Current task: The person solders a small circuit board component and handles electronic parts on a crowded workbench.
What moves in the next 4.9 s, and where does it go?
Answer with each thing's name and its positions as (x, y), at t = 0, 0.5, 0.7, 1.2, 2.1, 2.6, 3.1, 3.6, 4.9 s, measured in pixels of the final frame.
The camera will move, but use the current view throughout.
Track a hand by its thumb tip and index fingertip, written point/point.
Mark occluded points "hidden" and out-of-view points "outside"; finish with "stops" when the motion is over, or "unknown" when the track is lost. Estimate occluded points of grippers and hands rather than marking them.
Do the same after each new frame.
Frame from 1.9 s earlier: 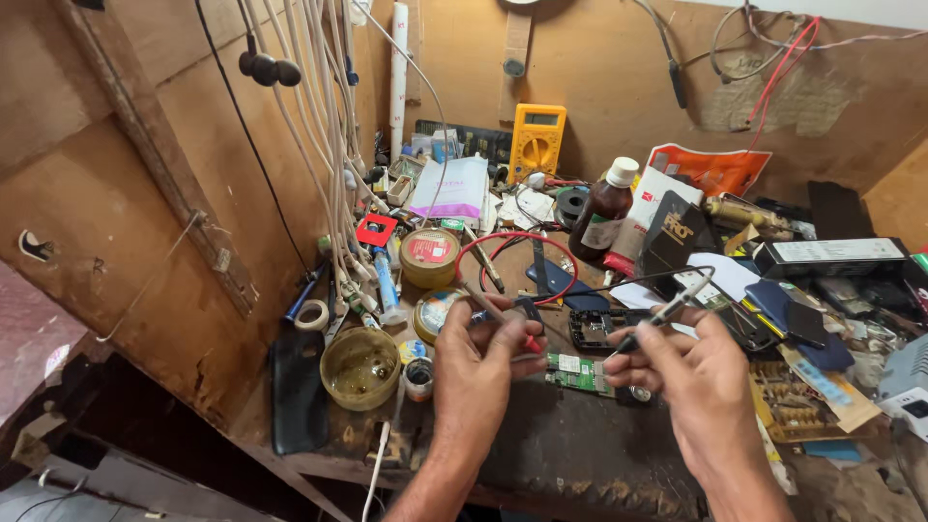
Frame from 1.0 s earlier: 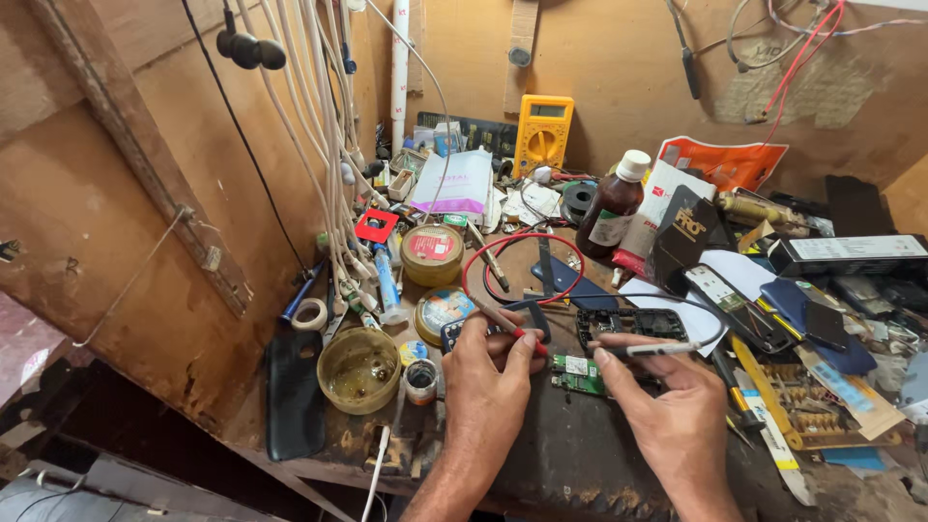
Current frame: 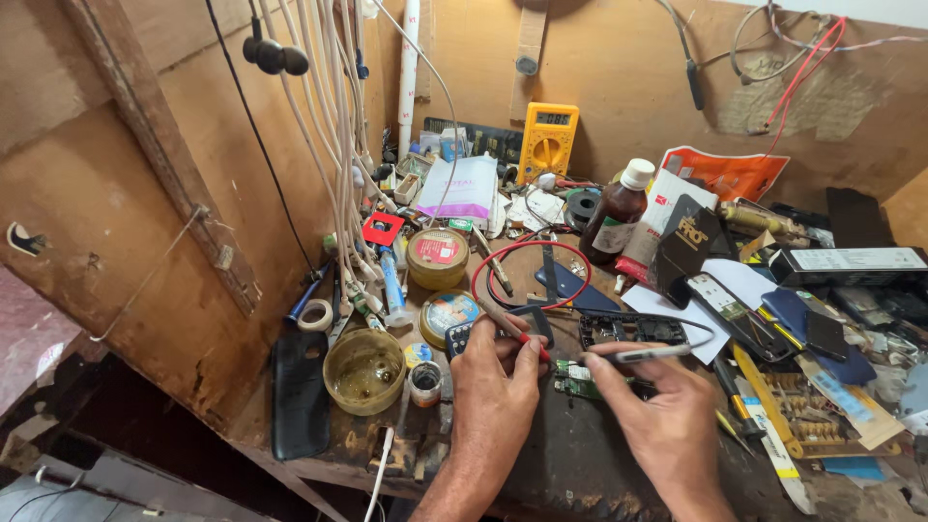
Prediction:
red multimeter probe: (521, 336) (522, 337) (521, 336) (521, 348) (520, 341) (520, 340) (520, 342) (518, 348) (533, 355)
grey and black multimeter probe: (642, 354) (655, 364) (654, 364) (651, 375) (654, 368) (654, 368) (654, 370) (644, 376) (567, 364)
left hand: (535, 342)/(524, 331) (537, 343)/(526, 332) (537, 344)/(524, 332) (532, 350)/(521, 330) (531, 347)/(521, 334) (532, 347)/(520, 334) (530, 349)/(520, 336) (527, 352)/(515, 330) (563, 360)/(555, 346)
right hand: (597, 366)/(599, 352) (610, 377)/(608, 368) (609, 379)/(607, 368) (603, 384)/(604, 372) (605, 386)/(605, 376) (604, 385)/(604, 373) (602, 386)/(603, 380) (601, 383)/(603, 379) (568, 390)/(570, 364)

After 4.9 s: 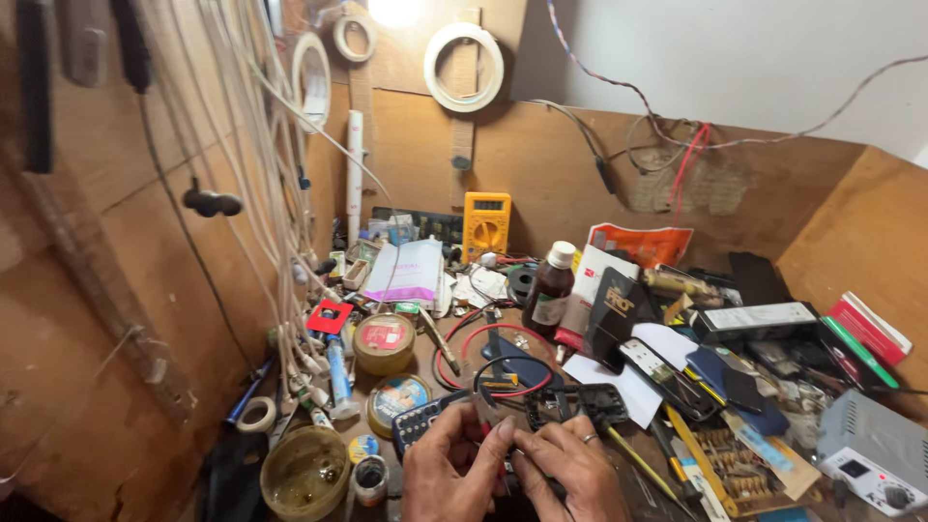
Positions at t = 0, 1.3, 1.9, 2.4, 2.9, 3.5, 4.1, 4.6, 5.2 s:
red multimeter probe: (486, 426) (460, 341) stops
grey and black multimeter probe: (519, 431) (478, 346) stops
left hand: (507, 431)/(501, 417) (585, 491)/(572, 436) (535, 419)/(529, 406) (521, 429)/(511, 404) (521, 431)/(511, 400) (516, 427)/(510, 406) (524, 433)/(516, 412) stops
right hand: (517, 459)/(517, 433) (677, 426)/(673, 420) (652, 420)/(644, 415) (576, 450)/(583, 443) (574, 453)/(585, 453) (590, 446)/(588, 443) (582, 460)/(582, 453) (579, 456)/(579, 456) (576, 451)/(580, 452)

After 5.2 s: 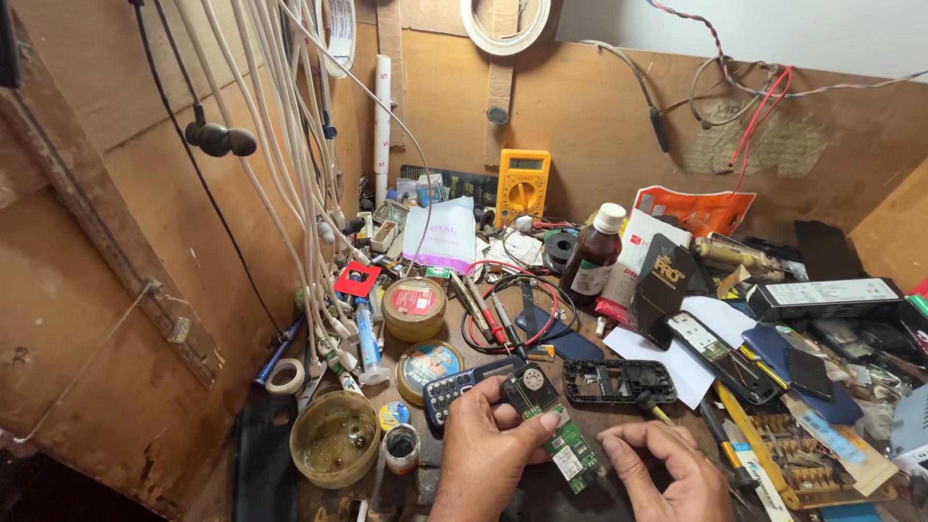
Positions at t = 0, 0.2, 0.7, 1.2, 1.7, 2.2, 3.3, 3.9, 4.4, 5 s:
purple-handled soldering iron: hidden hidden hidden outside outside outside outside (740, 511) outside outside
left hand: (554, 417)/(543, 392) (553, 417)/(538, 387) (550, 414)/(537, 384) (554, 412)/(542, 387) (556, 399)/(522, 353) (561, 400)/(522, 341) (565, 408)/(531, 342) (558, 412)/(528, 343) stops
right hand: (609, 438)/(613, 439) (618, 438)/(615, 434) (619, 432)/(619, 432) (631, 433)/(622, 431) (842, 501)/(824, 485) outside outside (687, 482)/(685, 457) (660, 499)/(665, 487) (650, 505)/(653, 495)

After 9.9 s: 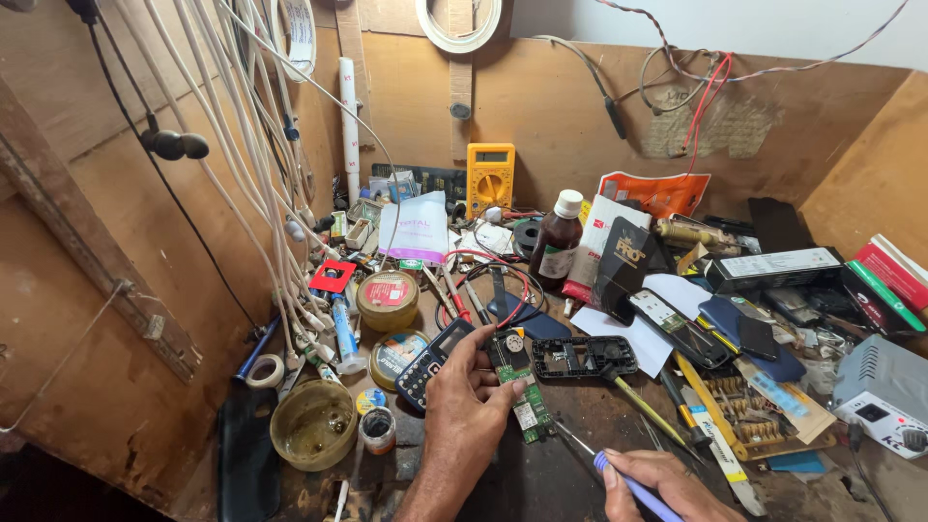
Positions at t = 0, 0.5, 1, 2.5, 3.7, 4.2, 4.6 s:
right hand: (611, 473)/(616, 461) (609, 473)/(616, 459) (609, 474)/(616, 458) (636, 497)/(637, 478) (606, 478)/(613, 463) stops

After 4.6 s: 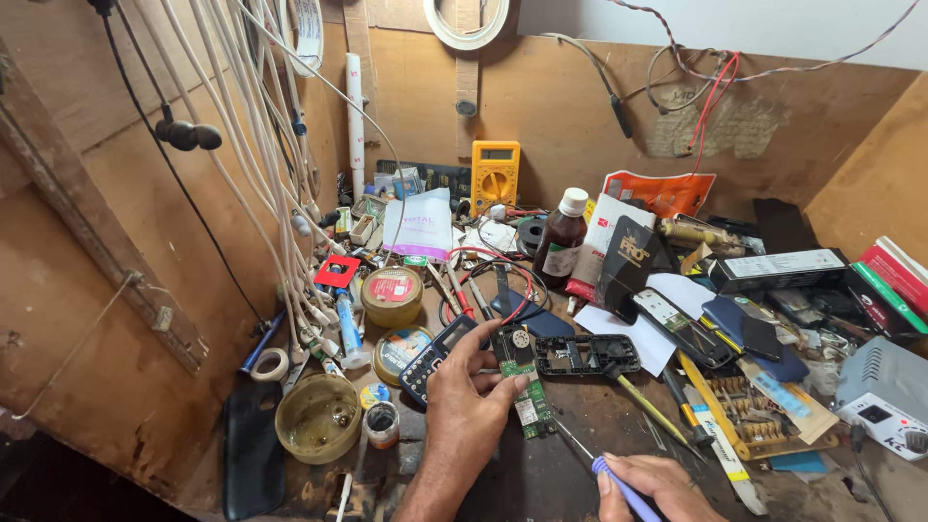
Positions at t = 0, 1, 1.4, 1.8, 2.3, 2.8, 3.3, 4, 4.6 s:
purple-handled soldering iron: (629, 493) (625, 495) (641, 495) outside outside outside outside outside hidden
right hand: (604, 476)/(613, 462) (602, 479)/(611, 464) (618, 479)/(625, 464) (664, 482)/(665, 474) outside outside outside (683, 407)/(711, 412) (707, 448)/(713, 448)

